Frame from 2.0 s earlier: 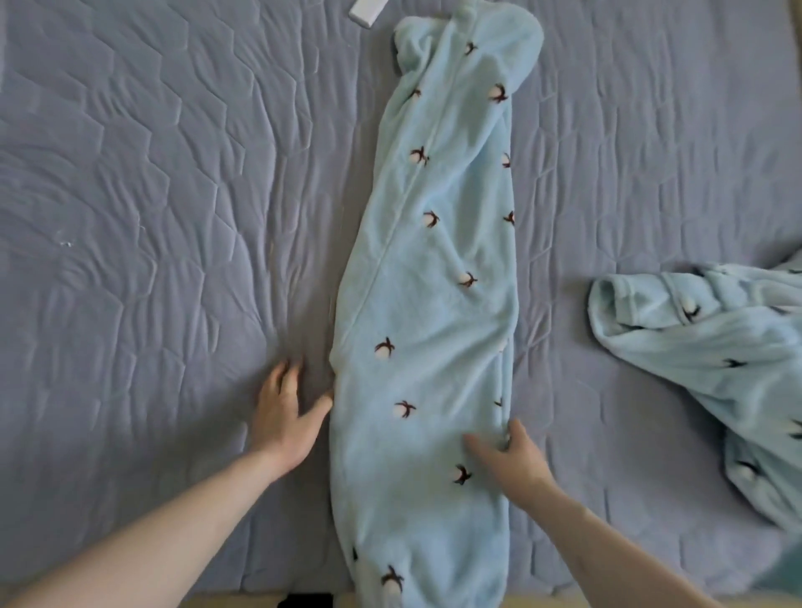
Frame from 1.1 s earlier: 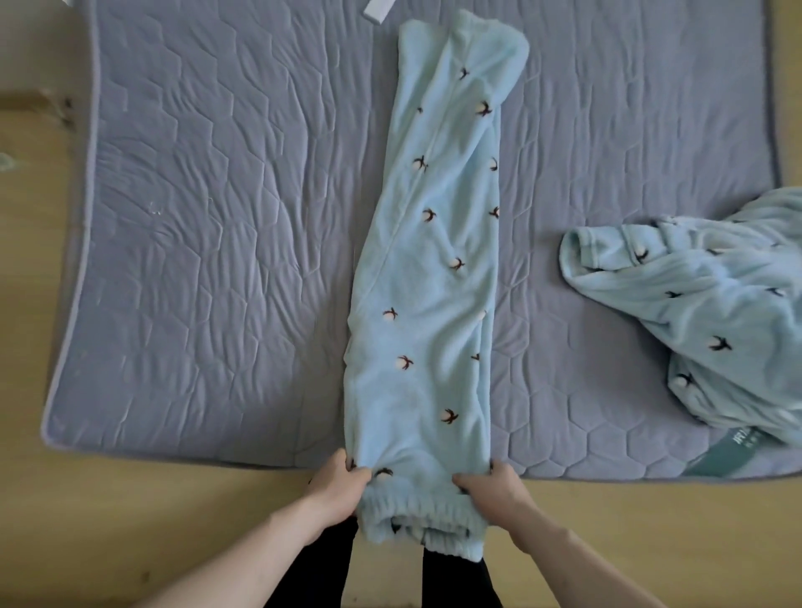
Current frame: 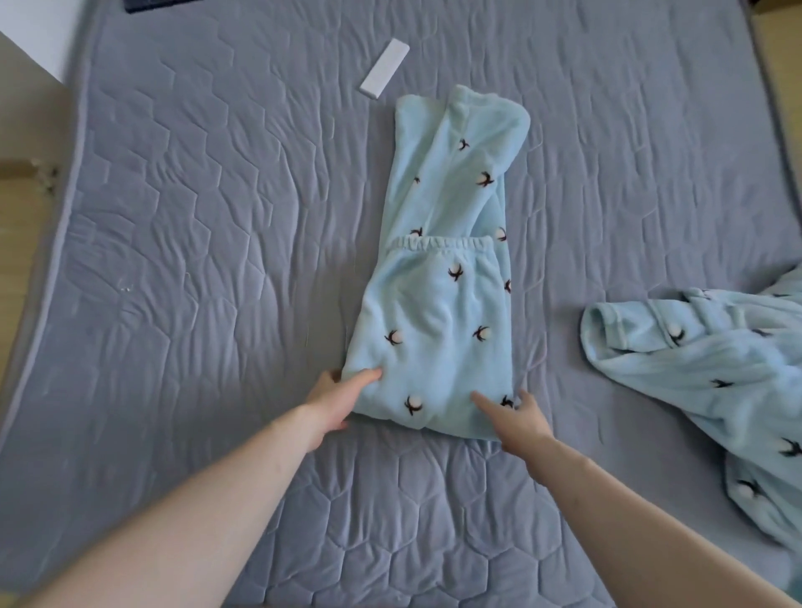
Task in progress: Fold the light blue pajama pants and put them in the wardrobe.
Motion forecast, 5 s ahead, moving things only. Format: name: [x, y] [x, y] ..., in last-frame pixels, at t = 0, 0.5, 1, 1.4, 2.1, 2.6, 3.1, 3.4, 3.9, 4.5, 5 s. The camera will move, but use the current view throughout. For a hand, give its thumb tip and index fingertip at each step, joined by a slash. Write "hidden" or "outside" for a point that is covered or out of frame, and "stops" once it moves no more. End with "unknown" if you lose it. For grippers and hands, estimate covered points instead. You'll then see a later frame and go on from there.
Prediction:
light blue pajama pants: [441, 288] [436, 392] [425, 472] [421, 378] [433, 386] outside hidden hidden hidden hidden hidden
left hand: [381, 371]/[358, 376] [346, 523]/[326, 529] [327, 437]/[305, 464] [371, 309]/[349, 281] [439, 327]/[413, 281] [240, 542]/[255, 494] unknown
right hand: [474, 392]/[506, 391] [499, 560]/[496, 553] [538, 508]/[539, 571] [444, 387]/[456, 400] [449, 433]/[470, 430] [556, 572]/[557, 506] unknown

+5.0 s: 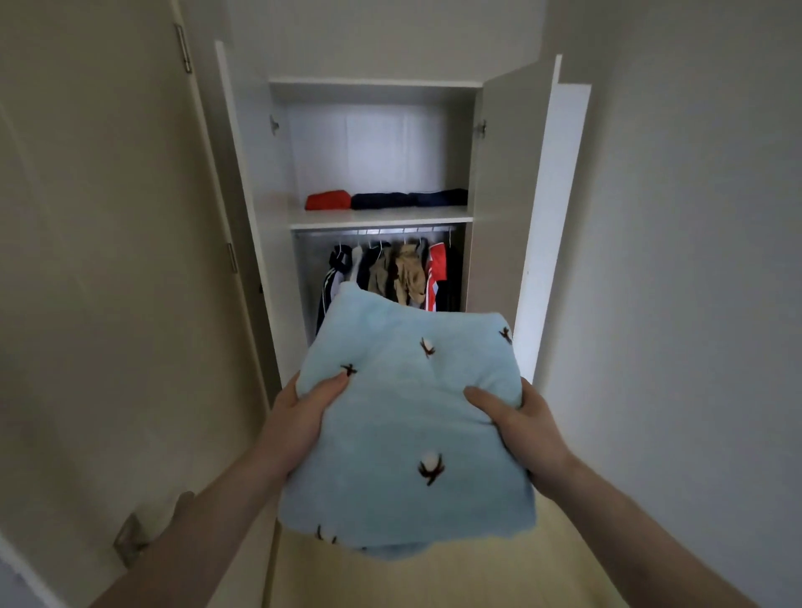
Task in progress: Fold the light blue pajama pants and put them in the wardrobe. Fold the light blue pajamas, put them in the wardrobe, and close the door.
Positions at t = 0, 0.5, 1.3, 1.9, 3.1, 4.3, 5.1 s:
light blue pajama pants: [411, 424] [363, 277] [390, 207] [360, 175] [331, 186] [332, 194] hidden
left hand: [343, 370]/[340, 365] [335, 265]/[331, 266] [364, 204]/[361, 206] [336, 164]/[328, 173] [334, 201]/[327, 205] [380, 232]/[380, 220] [498, 321]/[514, 316]
right hand: [467, 391]/[478, 373] [417, 284]/[429, 281] [415, 213]/[423, 217] [385, 171]/[399, 175] [349, 216]/[358, 204] [406, 239]/[410, 220] [505, 334]/[532, 330]

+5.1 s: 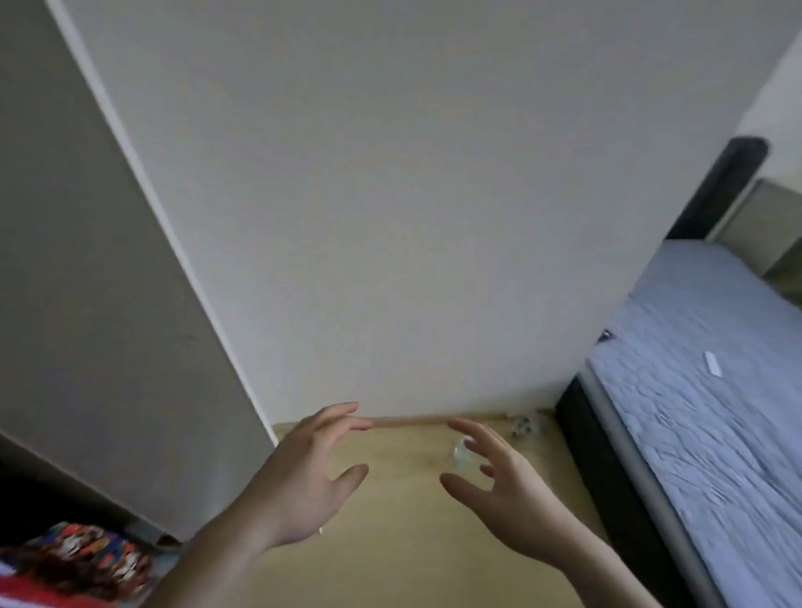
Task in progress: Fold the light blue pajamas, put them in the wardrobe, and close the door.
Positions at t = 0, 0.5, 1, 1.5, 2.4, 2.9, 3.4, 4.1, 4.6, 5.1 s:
left hand: [369, 465]/[375, 427] [778, 536]/[784, 497] outside outside outside outside outside outside outside outside
right hand: [443, 476]/[447, 417] outside outside outside outside outside outside outside outside outside

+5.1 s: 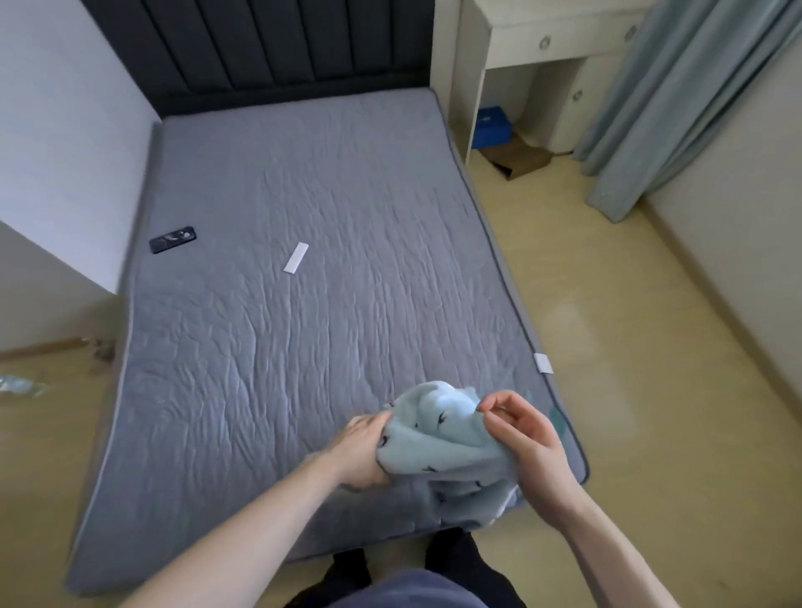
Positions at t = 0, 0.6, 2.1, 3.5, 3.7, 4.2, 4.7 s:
light blue pajama top: [445, 445] [312, 460] [168, 101] [374, 428] [376, 426] [380, 429] [376, 419]
left hand: [392, 473]/[392, 424] [209, 435]/[206, 447] outside [358, 451]/[337, 440] [371, 449]/[353, 441] [327, 472]/[330, 465] [286, 389]/[254, 393]
right hand: [485, 418]/[481, 419] [321, 499]/[345, 389] outside [387, 437]/[404, 403] [405, 437]/[398, 437] [460, 484]/[446, 483] [379, 343]/[407, 336]

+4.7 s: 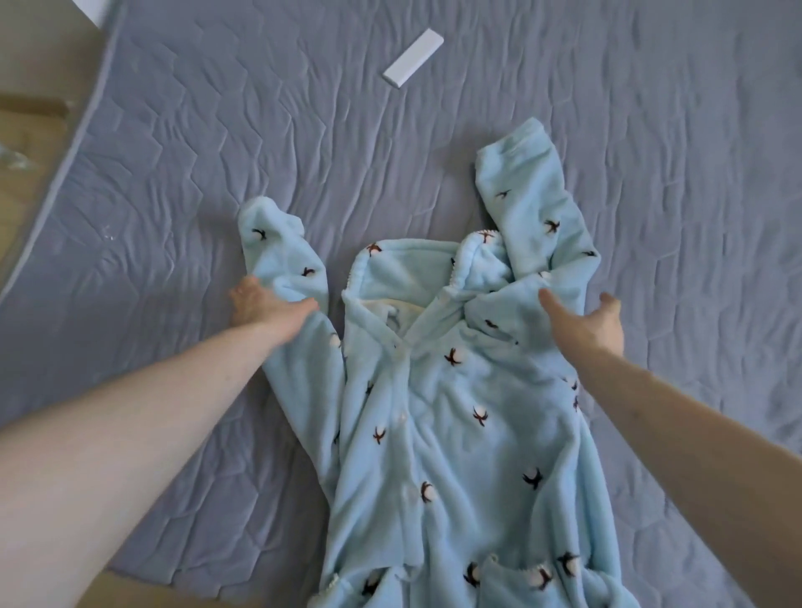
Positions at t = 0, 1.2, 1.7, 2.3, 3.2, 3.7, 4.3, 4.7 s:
light blue pajama top: [457, 414] [473, 423] [472, 439] [477, 450] [472, 443] [476, 436] [479, 446] [480, 455]
left hand: [316, 305]/[257, 288] [374, 558]/[337, 522] outside/[366, 557] outside [257, 331]/[233, 331] [258, 261]/[227, 280] [342, 453]/[394, 447] [351, 550]/[409, 489]
right hand: [544, 287]/[602, 294] [514, 507]/[571, 473] outside outside [427, 460]/[448, 414] [452, 445]/[458, 414] [564, 470]/[564, 444] [656, 405]/[695, 402]

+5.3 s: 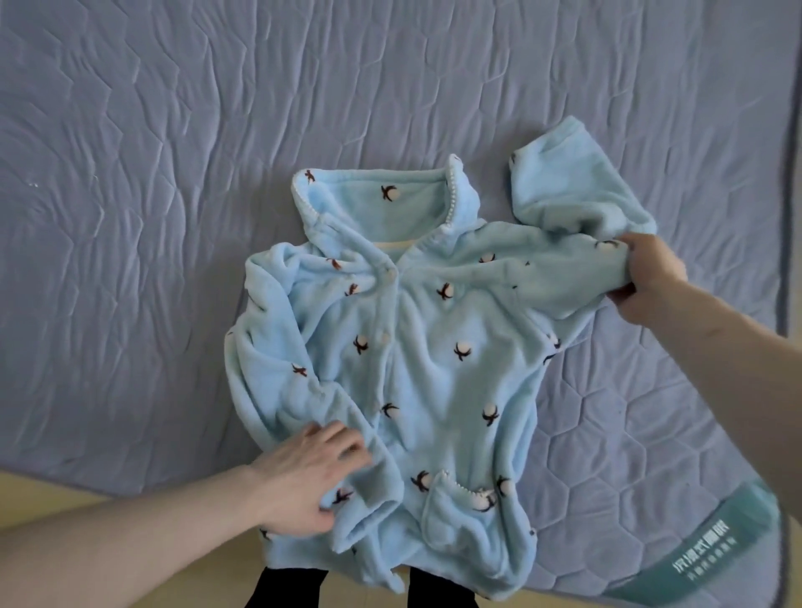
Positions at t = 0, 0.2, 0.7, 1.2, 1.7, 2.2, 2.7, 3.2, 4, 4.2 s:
light blue pajama top: [401, 376] [397, 375] [387, 382] [382, 387] [383, 385] [386, 379] [380, 314] [378, 375] [398, 382] [398, 385]
left hand: [338, 512]/[366, 469] [336, 487]/[343, 492] [328, 518]/[312, 471] [329, 524]/[323, 520] [326, 369]/[325, 368] [336, 206]/[310, 213] [295, 69]/[297, 45] [279, 303]/[304, 293] [294, 503]/[281, 493] [299, 502]/[291, 503]
right hand: [608, 238]/[621, 235] [558, 239]/[560, 210] [463, 473]/[461, 427] [413, 390]/[397, 390] [427, 414]/[404, 405] [415, 240]/[476, 216] [502, 143]/[484, 130] [510, 308]/[476, 287] [448, 469]/[511, 475] [452, 488]/[475, 502]

